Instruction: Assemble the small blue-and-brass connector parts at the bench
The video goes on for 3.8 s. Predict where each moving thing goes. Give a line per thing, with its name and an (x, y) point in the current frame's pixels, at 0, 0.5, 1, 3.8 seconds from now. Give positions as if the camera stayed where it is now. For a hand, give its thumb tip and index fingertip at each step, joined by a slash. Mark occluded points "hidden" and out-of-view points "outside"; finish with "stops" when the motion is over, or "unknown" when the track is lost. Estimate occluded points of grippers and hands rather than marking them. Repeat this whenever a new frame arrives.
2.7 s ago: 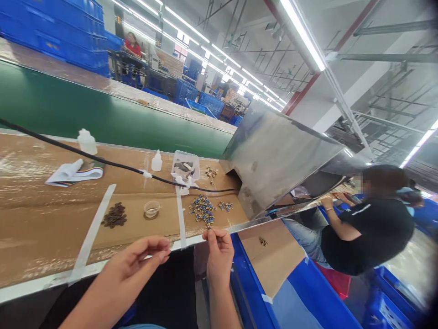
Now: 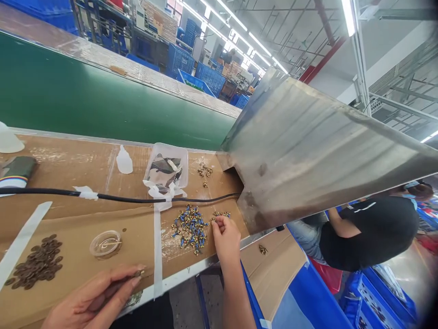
right hand: (215, 222)/(213, 220) (216, 230)/(216, 229) (214, 235)/(214, 233) (226, 226)/(224, 227)

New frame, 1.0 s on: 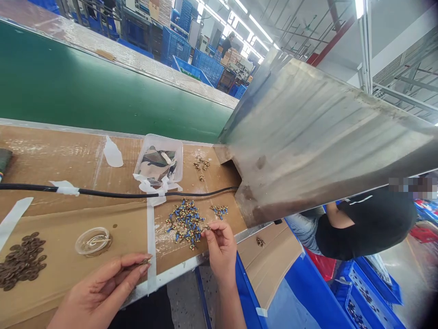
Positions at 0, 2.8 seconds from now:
right hand: (210, 231)/(210, 228) (222, 220)/(221, 221)

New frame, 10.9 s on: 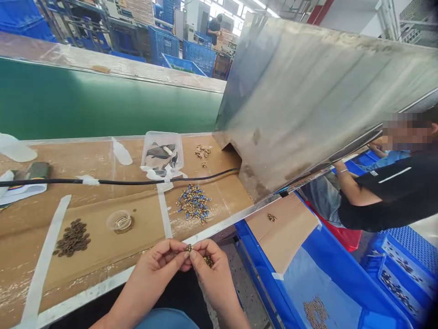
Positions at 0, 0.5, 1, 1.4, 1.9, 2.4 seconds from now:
left hand: (191, 254)/(189, 252) (188, 256)/(191, 243) (189, 253)/(193, 245) (188, 253)/(192, 247) stops

